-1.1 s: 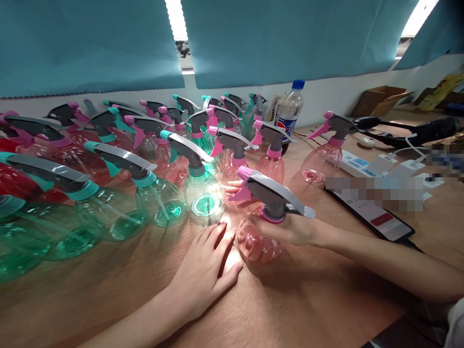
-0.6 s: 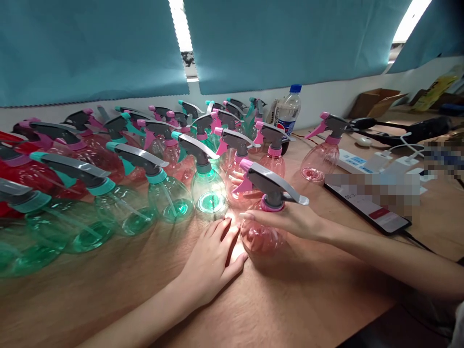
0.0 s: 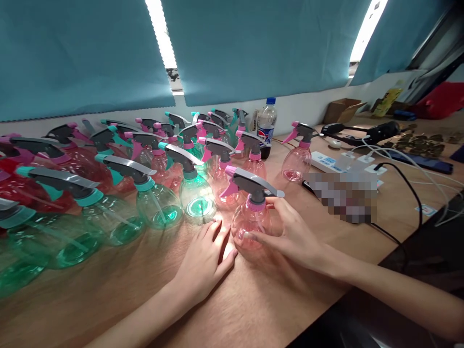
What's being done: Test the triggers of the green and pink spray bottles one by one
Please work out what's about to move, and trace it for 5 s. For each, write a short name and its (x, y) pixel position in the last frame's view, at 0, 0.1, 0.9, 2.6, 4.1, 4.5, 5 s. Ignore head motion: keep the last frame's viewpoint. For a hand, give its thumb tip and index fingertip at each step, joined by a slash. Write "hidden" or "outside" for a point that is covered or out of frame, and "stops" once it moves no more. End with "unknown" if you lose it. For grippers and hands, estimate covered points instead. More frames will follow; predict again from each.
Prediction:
pink spray bottle: (254, 215) (268, 208) (282, 159) (278, 157) stops
pink spray bottle: (299, 157) (299, 157) (299, 157) (320, 162) (261, 222) (262, 213) (257, 198)
left hand: (234, 250)/(233, 230) (240, 249)/(239, 227) (282, 229)/(280, 212) (288, 220)/(290, 203) (249, 247)/(247, 217) (235, 254)/(236, 231) (234, 254)/(237, 229)
right hand: (251, 234)/(259, 204) (265, 228)/(271, 199) (281, 167)/(284, 153) (309, 184)/(308, 168) (240, 223)/(228, 193) (251, 211)/(243, 199) (249, 192)/(254, 187)

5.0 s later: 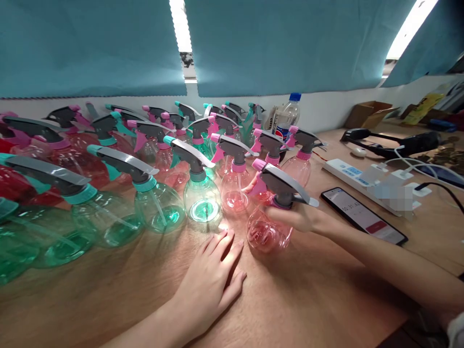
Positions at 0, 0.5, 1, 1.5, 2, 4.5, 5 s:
right hand: (269, 207)/(276, 202) (264, 208)/(260, 210) (255, 212)/(244, 202) (254, 213)/(243, 186) (256, 211)/(243, 187) (257, 219)/(245, 206) (262, 215)/(247, 197)

